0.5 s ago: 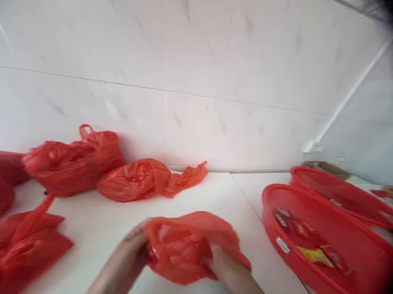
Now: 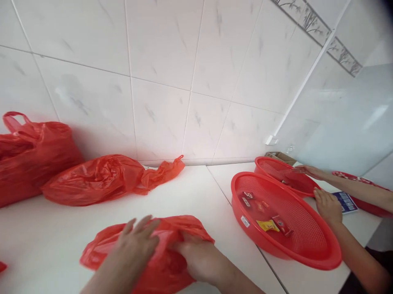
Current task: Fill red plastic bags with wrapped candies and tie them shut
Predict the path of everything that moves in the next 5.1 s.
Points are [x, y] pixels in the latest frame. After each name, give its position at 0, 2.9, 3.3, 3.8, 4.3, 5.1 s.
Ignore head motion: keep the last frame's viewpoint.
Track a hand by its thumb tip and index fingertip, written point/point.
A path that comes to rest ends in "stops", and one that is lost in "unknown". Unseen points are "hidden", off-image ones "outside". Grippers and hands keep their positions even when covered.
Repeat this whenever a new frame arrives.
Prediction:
red plastic bag: [154, 252] [186, 245] [178, 254] [175, 252] [180, 253] [148, 256]
handful of yellow and red wrapped candies: [265, 216] [247, 184] [180, 248] [179, 243] [179, 243] hidden
left hand: [151, 247]/[155, 253] [137, 256]/[145, 247] [133, 258]/[142, 246] [126, 264]/[138, 248] [131, 267]/[150, 254] [142, 201]/[145, 195]
right hand: [182, 263]/[168, 250] [242, 193]/[242, 187] [192, 255]/[182, 251] [210, 217]/[205, 210] [212, 202]/[216, 211] [189, 190]/[178, 185]

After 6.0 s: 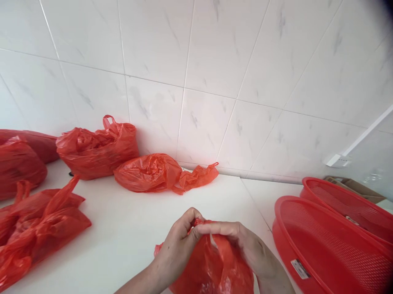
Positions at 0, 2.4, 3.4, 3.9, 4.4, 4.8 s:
red plastic bag: [209, 263] [202, 268] [207, 267] [212, 264] [133, 251] [37, 228]
left hand: [205, 221]/[202, 231] outside/[192, 236] unknown
right hand: [228, 223]/[203, 229] [223, 276]/[205, 241] [224, 224]/[220, 226] [215, 229]/[212, 231] [208, 238]/[204, 242] [206, 240]/[203, 242]

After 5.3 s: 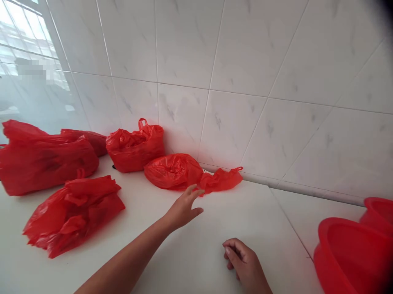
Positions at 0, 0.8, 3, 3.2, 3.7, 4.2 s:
red plastic bag: [221, 180] [233, 226] [222, 268] [220, 270] [227, 280] [235, 288]
left hand: [199, 209]/[203, 192] [201, 240]/[204, 238] [189, 223]/[189, 222] [183, 222]/[186, 222] [205, 267]/[215, 274] [209, 270]/[213, 277]
right hand: [226, 248]/[222, 251] [239, 232]/[235, 236] outside/[235, 277] outside/[243, 286] outside [245, 280]/[241, 271]

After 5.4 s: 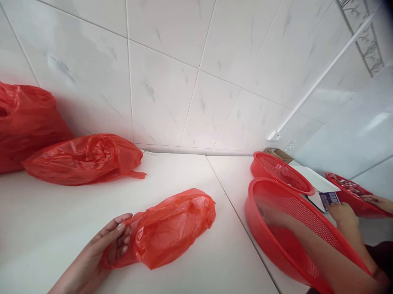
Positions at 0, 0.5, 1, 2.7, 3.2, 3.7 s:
red plastic bag: [169, 229] [169, 224] [166, 219] [171, 204] [166, 209] [163, 213]
handful of red wrapped candies: hidden hidden [258, 191] [169, 206] stops
single red wrapped candy: hidden hidden hidden hidden [222, 203] [162, 217]
left hand: [130, 227]/[131, 216] [124, 225]/[129, 214] [118, 223]/[127, 210] [167, 225]/[179, 222] [131, 227]/[122, 209] [128, 228]/[121, 213]

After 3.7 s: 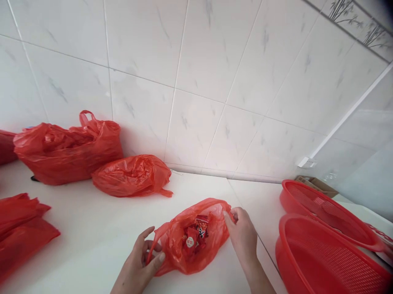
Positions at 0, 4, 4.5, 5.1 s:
red plastic bag: [192, 237] [179, 231] [171, 276] [175, 261]
right hand: [225, 213]/[229, 218] [201, 214]/[192, 235] [175, 234]/[165, 225] [174, 223]/[173, 236]

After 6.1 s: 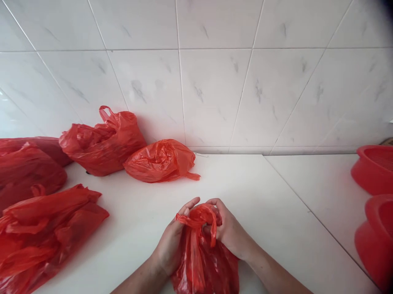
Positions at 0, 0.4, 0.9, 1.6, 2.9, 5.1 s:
red plastic bag: [204, 255] [204, 260] [205, 260] [213, 268] [223, 242] outside
left hand: [192, 210]/[198, 200] [198, 221]/[195, 229] [193, 217]/[189, 227] [203, 235]/[210, 247] outside [168, 169]/[165, 164]
right hand: [204, 227]/[205, 210] [211, 227]/[217, 228] [207, 229]/[200, 222] [212, 229]/[204, 231] [229, 194]/[228, 193] unknown

